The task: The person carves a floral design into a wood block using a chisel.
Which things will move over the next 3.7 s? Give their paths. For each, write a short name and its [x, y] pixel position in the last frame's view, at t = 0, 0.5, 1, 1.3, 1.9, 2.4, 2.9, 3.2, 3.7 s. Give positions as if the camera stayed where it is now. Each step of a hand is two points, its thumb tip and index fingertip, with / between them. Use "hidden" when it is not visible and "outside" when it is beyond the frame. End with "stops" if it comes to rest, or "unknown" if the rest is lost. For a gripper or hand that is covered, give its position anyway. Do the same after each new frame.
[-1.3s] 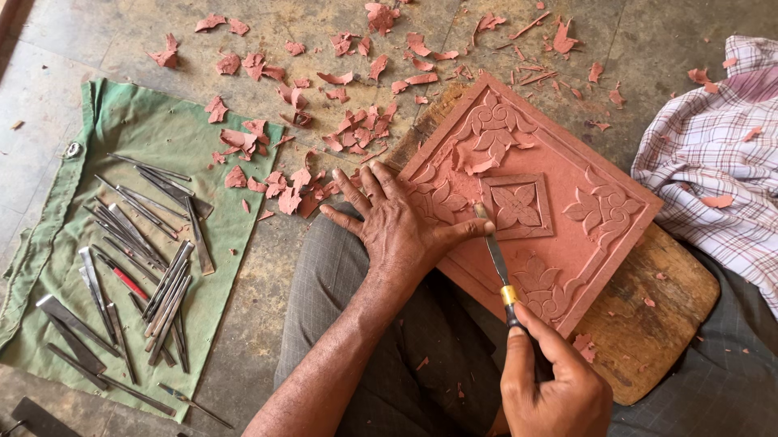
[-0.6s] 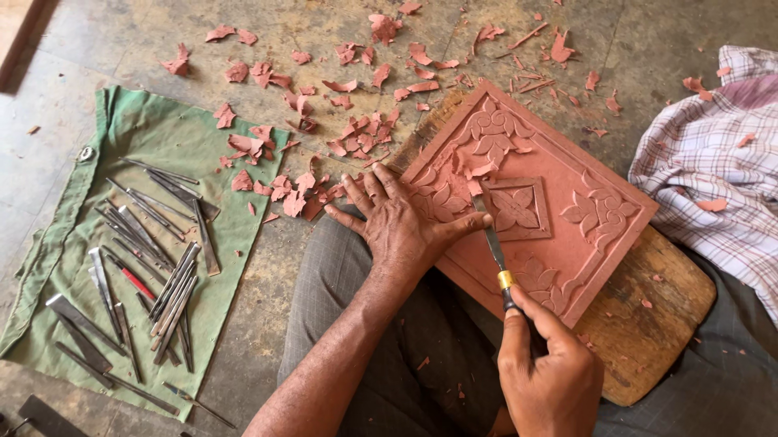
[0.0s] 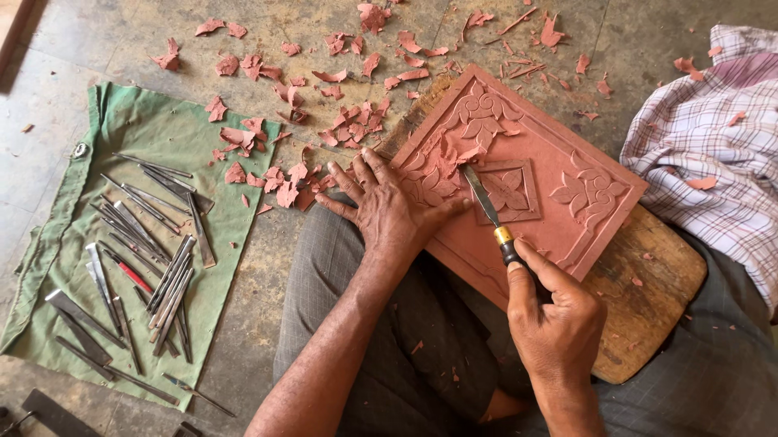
chisel with black handle and brass collar: [500, 229] [501, 295] [502, 275] [511, 269] [495, 257] [528, 240] [498, 271] [497, 263] [480, 235]
left hand: [470, 209]/[362, 152] [453, 188]/[360, 142] [474, 233]/[366, 155] [474, 230]/[365, 157] [470, 216]/[367, 157] [467, 214]/[365, 152] [473, 231]/[369, 157] [472, 226]/[367, 157] [451, 189]/[364, 149]
right hand: [516, 258]/[524, 234] [518, 347]/[523, 322] [525, 322]/[529, 300] [539, 313]/[540, 286] [515, 302]/[515, 281] [533, 313]/[542, 283] [516, 324]/[521, 299] [514, 308]/[519, 282] [496, 268]/[501, 248]

